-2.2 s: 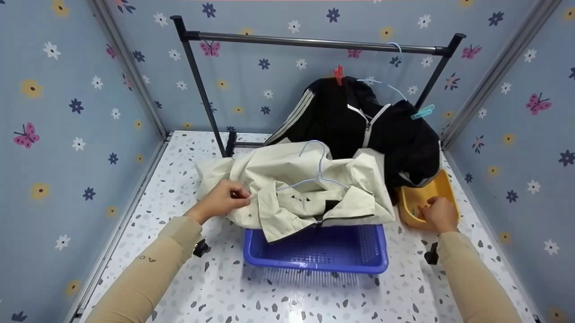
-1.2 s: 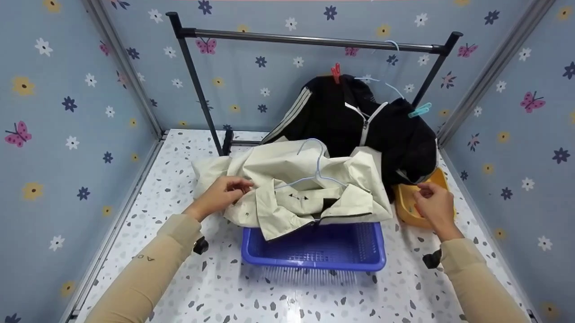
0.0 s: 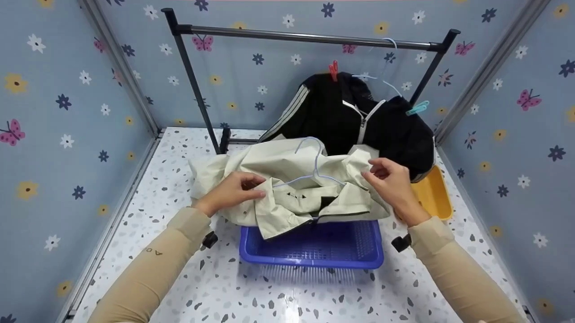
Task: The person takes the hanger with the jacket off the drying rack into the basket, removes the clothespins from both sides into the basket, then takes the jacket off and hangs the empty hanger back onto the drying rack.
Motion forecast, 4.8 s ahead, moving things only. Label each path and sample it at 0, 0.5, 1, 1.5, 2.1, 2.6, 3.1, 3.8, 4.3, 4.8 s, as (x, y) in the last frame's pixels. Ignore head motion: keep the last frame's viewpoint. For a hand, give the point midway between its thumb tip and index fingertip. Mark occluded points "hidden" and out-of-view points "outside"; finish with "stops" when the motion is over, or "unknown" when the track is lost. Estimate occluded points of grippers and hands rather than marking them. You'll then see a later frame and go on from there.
light blue wire hanger: (315, 176) (315, 176) (315, 177) (314, 179) (327, 173) (342, 167) (343, 166) (337, 172) (311, 162) (299, 136)
left hand: (260, 185) (261, 187) (259, 188) (259, 187) (254, 174) (250, 168) (249, 169) (253, 181) (259, 187) (259, 188)
right hand: (359, 164) (331, 164) (311, 166) (303, 170) (322, 166) (338, 160) (343, 160) (337, 165) (315, 148) (305, 119)

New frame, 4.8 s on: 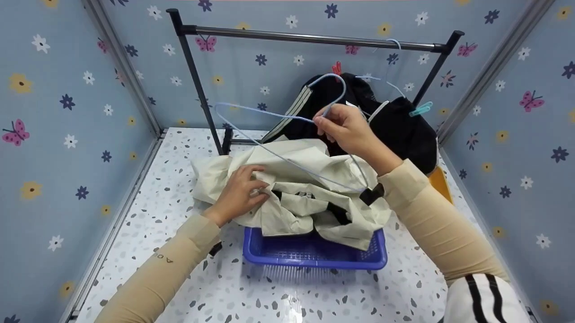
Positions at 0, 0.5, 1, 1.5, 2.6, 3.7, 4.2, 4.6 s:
light blue wire hanger: (304, 136) (324, 108) (332, 87) (334, 90) (324, 98) (244, 92) (266, 92) (257, 91)
right hand: (310, 120) (327, 87) (338, 69) (334, 72) (325, 106) (256, 99) (279, 116) (308, 138)

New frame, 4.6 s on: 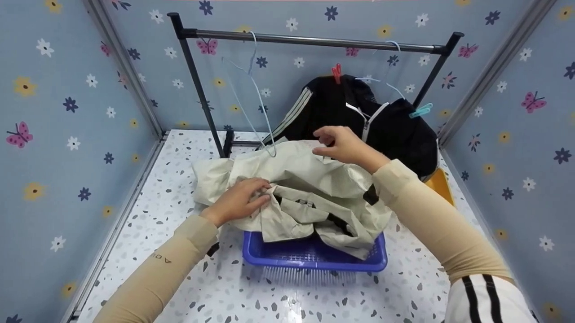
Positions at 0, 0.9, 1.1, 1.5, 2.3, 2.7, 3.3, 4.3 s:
left hand: (264, 189) (232, 169) (235, 168) (237, 164) (270, 179) (278, 198) (284, 211) (259, 173)
right hand: (308, 140) (346, 157) (346, 160) (350, 157) (328, 187) (323, 211) (318, 222) (367, 159)

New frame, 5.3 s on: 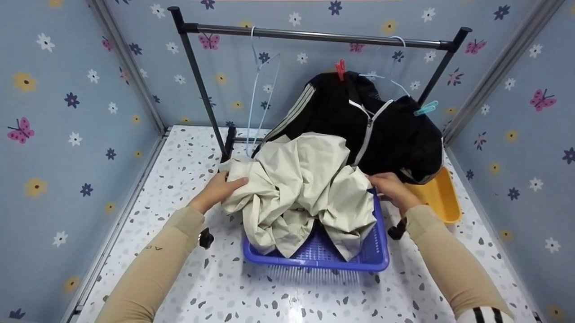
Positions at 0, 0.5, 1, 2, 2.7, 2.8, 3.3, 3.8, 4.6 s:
left hand: (238, 172) (239, 173) (235, 161) (296, 201) (291, 196) (291, 200) (292, 210) stops
right hand: (357, 177) (363, 170) (368, 154) (319, 195) (320, 197) (319, 199) (317, 219) (322, 187) (331, 145)

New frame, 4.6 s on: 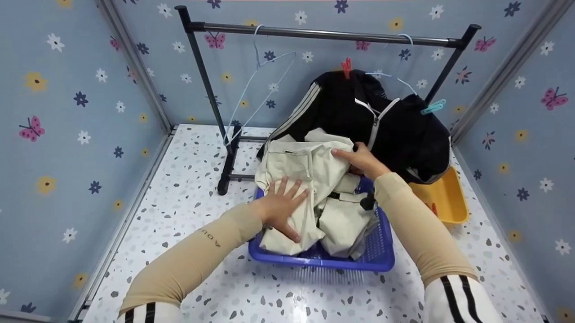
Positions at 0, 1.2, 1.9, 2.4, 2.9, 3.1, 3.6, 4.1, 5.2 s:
cream jacket: (312, 194) (311, 191) (310, 196) (310, 198) (309, 199) (310, 200) (313, 206) (312, 208) (309, 206)
left hand: (299, 210) (275, 172) (269, 160) (277, 169) (278, 178) (280, 181) (284, 199) (283, 217) (278, 200)
right hand: (336, 144) (324, 148) (319, 190) (316, 229) (323, 211) (320, 190) (312, 187) (307, 205) (308, 211)

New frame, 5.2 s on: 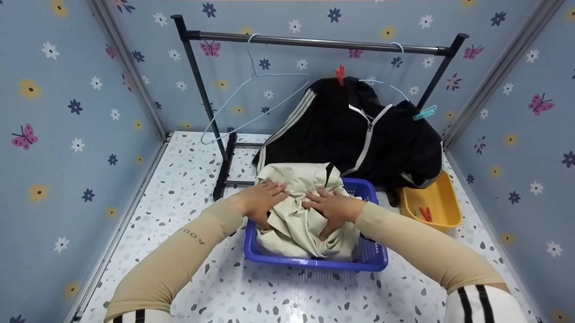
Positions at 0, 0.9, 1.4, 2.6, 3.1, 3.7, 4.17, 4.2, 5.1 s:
cream jacket: (305, 212) (309, 209) (307, 208) (309, 204) (310, 212) (310, 221) stops
right hand: (304, 217) (318, 164) (314, 157) (314, 163) (316, 174) (313, 212) (315, 229) stops

